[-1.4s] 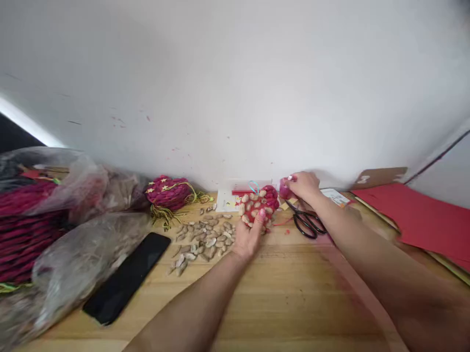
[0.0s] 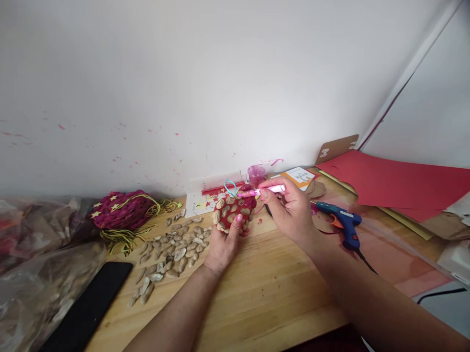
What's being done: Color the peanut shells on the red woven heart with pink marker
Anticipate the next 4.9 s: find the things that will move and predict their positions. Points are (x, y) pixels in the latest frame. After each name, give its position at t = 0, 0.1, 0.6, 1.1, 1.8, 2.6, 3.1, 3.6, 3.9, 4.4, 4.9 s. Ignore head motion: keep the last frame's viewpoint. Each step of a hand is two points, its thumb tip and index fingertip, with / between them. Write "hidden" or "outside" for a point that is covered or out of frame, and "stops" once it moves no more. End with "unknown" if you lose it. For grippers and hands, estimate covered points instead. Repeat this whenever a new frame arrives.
left hand: (243, 213)/(245, 218) (243, 214)/(244, 218) (241, 215)/(242, 215) (241, 215)/(242, 208) (243, 215)/(241, 206) (243, 216)/(241, 203) (244, 216)/(241, 204) (241, 215)/(241, 209) (242, 214)/(239, 208) (243, 214)/(242, 214) (243, 214)/(241, 212)

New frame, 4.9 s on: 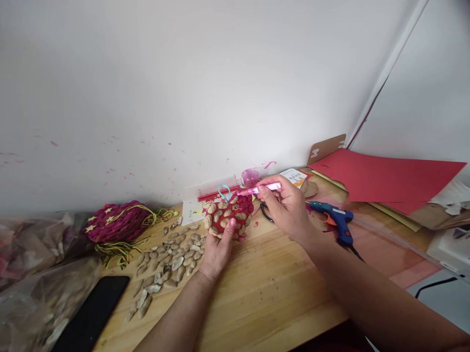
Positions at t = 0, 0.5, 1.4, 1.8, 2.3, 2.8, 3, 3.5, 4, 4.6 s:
pink and white marker: (259, 190) (255, 192) (253, 197) (254, 194) (254, 193) (254, 195) (254, 194) (254, 193) (253, 192) (250, 197)
right hand: (259, 187)/(258, 187) (256, 192)/(253, 191) (252, 197)/(250, 197) (253, 193)/(252, 193) (254, 192)/(252, 193) (252, 194)/(251, 195) (252, 193)/(251, 195) (253, 192)/(251, 194) (255, 191)/(253, 191) (252, 194)/(251, 195)

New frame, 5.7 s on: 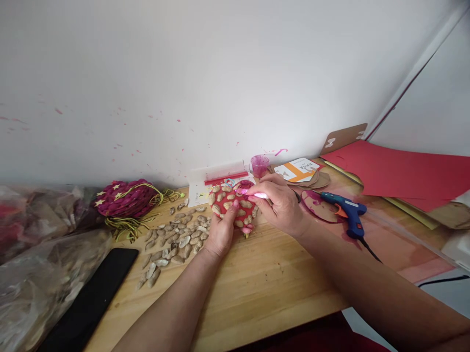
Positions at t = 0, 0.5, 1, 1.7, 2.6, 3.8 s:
pink and white marker: (252, 194) (255, 190) (255, 190) (256, 187) (255, 189) (258, 186)
right hand: (250, 195)/(247, 194) (253, 192)/(250, 193) (255, 190)/(251, 190) (256, 189)/(251, 190) (255, 190)/(250, 190) (258, 184)/(256, 185)

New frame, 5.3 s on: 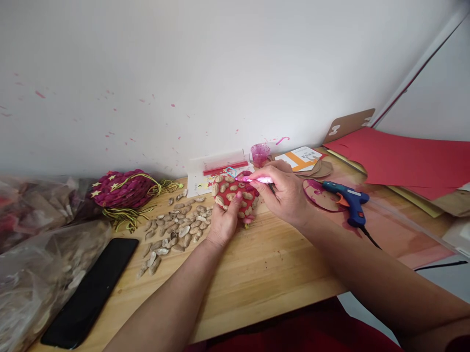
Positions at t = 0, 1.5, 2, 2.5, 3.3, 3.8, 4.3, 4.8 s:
pink and white marker: (255, 179) (255, 180) (264, 173) stops
right hand: (254, 180)/(251, 181) (255, 180)/(252, 182) (262, 172)/(260, 171) stops

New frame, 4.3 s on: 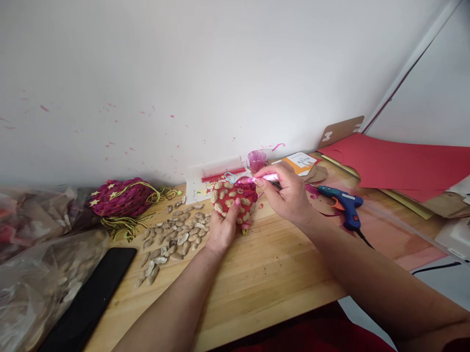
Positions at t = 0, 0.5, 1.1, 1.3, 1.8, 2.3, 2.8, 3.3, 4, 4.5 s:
pink and white marker: (259, 179) (258, 180) (264, 173) stops
right hand: (258, 178)/(257, 179) (258, 178)/(256, 179) (264, 172)/(263, 172) (264, 171)/(263, 171) (266, 169)/(265, 168) stops

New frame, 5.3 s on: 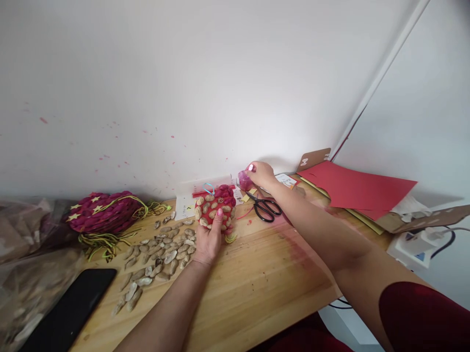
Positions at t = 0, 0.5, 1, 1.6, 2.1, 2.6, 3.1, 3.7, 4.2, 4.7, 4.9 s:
red heart with peanut shells: (216, 207) (216, 207) (216, 208) (225, 211) stops
pink and white marker: (249, 170) (245, 171) (253, 169) (255, 195) (256, 196) (257, 195) (256, 197) (255, 198) (258, 194) stops
left hand: (225, 207)/(222, 210) (225, 207)/(224, 211) (223, 206)/(224, 211) (234, 212)/(233, 214) (237, 216)/(237, 218) (237, 216)/(236, 216) (237, 216)/(235, 216) (236, 217)/(236, 217) (236, 215)/(234, 214) (234, 214)/(235, 217) (232, 213)/(233, 213)
right hand: (246, 171)/(246, 172) (241, 172)/(243, 173) (251, 167)/(251, 170) (251, 191)/(255, 191) (254, 192)/(255, 194) (254, 193)/(255, 194) (254, 195)/(255, 197) (253, 196)/(254, 198) (256, 192)/(257, 194) stops

